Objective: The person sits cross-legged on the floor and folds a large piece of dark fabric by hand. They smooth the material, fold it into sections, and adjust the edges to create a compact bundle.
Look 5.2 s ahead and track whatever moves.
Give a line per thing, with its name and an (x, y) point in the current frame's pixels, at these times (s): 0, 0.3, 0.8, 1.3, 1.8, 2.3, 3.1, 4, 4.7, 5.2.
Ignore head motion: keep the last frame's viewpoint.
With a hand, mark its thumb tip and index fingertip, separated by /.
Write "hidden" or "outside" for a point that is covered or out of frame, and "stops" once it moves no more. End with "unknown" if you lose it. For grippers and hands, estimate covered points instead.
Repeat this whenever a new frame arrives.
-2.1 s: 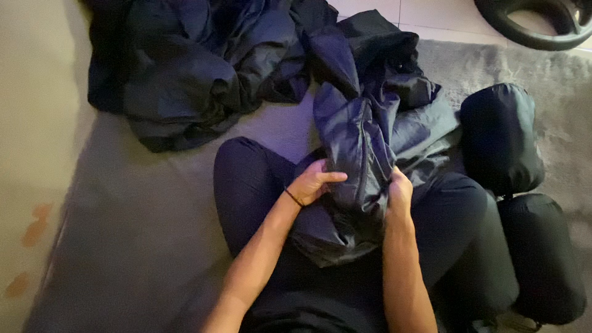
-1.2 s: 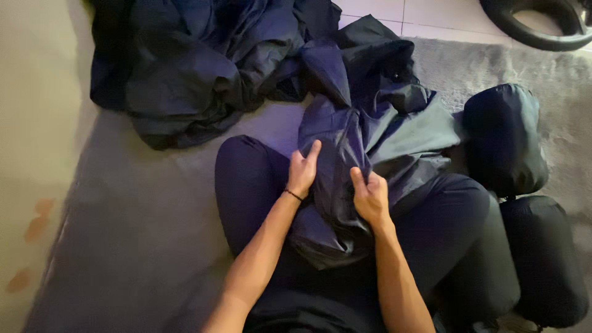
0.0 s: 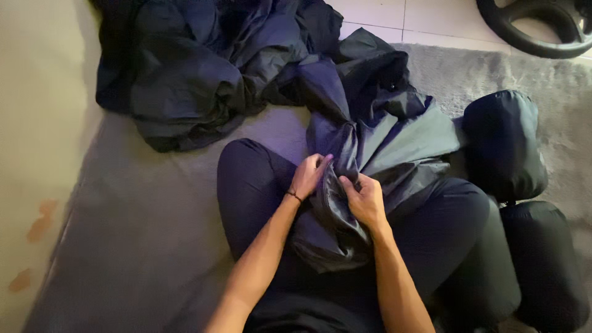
left hand: (333, 155)/(329, 166) (314, 144)/(316, 153) (346, 184)/(342, 187) (340, 180)/(333, 182) (335, 152)/(339, 158) (333, 160)/(335, 161) (321, 157)/(312, 149) (323, 152)/(317, 156) (336, 158)/(331, 169) (349, 177)/(328, 174)
right hand: (342, 182)/(345, 191) (359, 175)/(362, 188) (364, 170)/(365, 181) (400, 168)/(396, 172) (346, 189)/(344, 188) (354, 196)/(357, 195) (363, 177)/(362, 186) (358, 175)/(364, 189) (359, 179)/(360, 180) (363, 174)/(358, 183)

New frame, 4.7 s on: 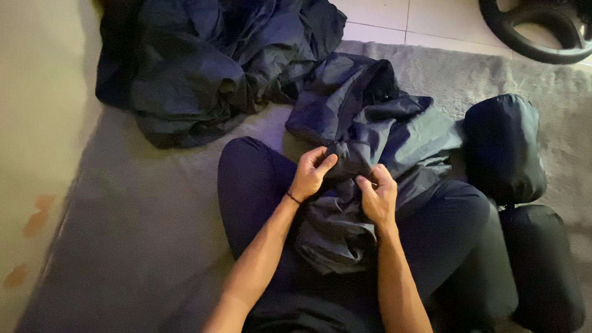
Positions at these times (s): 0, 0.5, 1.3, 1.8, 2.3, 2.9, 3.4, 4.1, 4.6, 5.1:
dark nylon fabric cover: (364, 159) (363, 158) (361, 159) (364, 154) (368, 157) (366, 157) (365, 158) (326, 139) (307, 183) (314, 185)
left hand: (338, 157)/(334, 168) (353, 176)/(331, 173) (337, 162)/(332, 168) (348, 143)/(347, 151) (363, 148)/(361, 150) (367, 157)/(362, 159) (360, 144)/(355, 154) (240, 57)/(242, 66) (258, 120)/(258, 113) (279, 119)/(256, 106)
right hand: (361, 178)/(362, 180) (365, 174)/(360, 182) (382, 171)/(377, 175) (391, 142)/(388, 152) (380, 150)/(381, 162) (374, 153)/(376, 164) (364, 161)/(370, 171) (381, 165)/(382, 158) unknown

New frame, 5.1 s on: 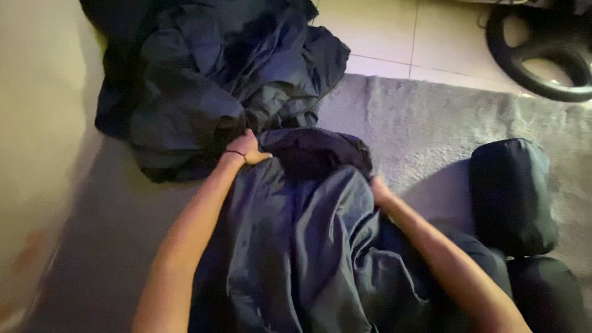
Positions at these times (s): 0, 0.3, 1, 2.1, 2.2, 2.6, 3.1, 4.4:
dark nylon fabric cover: (310, 227) (330, 216) (330, 168) (348, 171) (346, 173) (346, 188) (350, 189) (351, 188)
left hand: (274, 159)/(251, 144) (306, 142)/(306, 140) (293, 149)/(267, 132) (308, 147)/(313, 120) (303, 152)/(301, 134) (291, 148)/(276, 147) (309, 133)/(306, 120) (299, 120)/(301, 110)
right hand: (352, 177)/(357, 191) (406, 161)/(397, 158) (389, 165)/(401, 170) (407, 172)/(410, 139) (411, 172)/(415, 166) (420, 188)/(441, 187) (423, 158)/(431, 149) (450, 152)/(456, 135)

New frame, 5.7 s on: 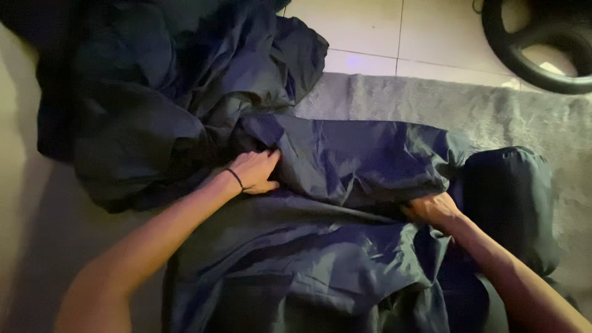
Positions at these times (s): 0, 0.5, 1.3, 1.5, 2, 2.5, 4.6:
dark nylon fabric cover: (328, 217) (321, 232) (327, 231) (325, 245) (319, 252) (300, 266) (358, 191)
left hand: (278, 187)/(276, 162) (268, 182)/(250, 189) (211, 150)/(200, 111) (207, 168)/(208, 132) (191, 164)/(164, 127) (193, 170)/(178, 162) (194, 11)/outside
right hand: (396, 211)/(404, 196) (423, 240)/(449, 234) (508, 210)/(521, 202) (511, 192)/(514, 198) (498, 220)/(498, 199) (423, 222)/(416, 231) outside

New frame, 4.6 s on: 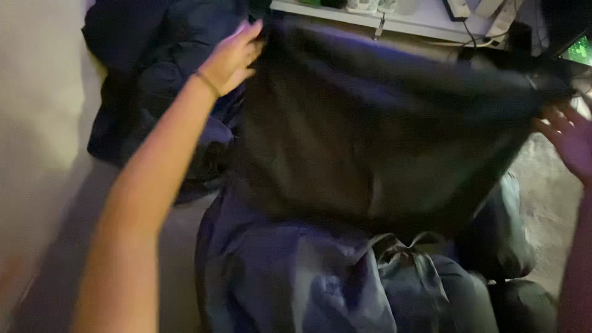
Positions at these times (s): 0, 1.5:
dark nylon fabric cover: (361, 180) (331, 166)
left hand: (262, 44)/(245, 40) (316, 279)/(276, 242)
right hand: outside/(586, 80) (352, 258)/(360, 226)

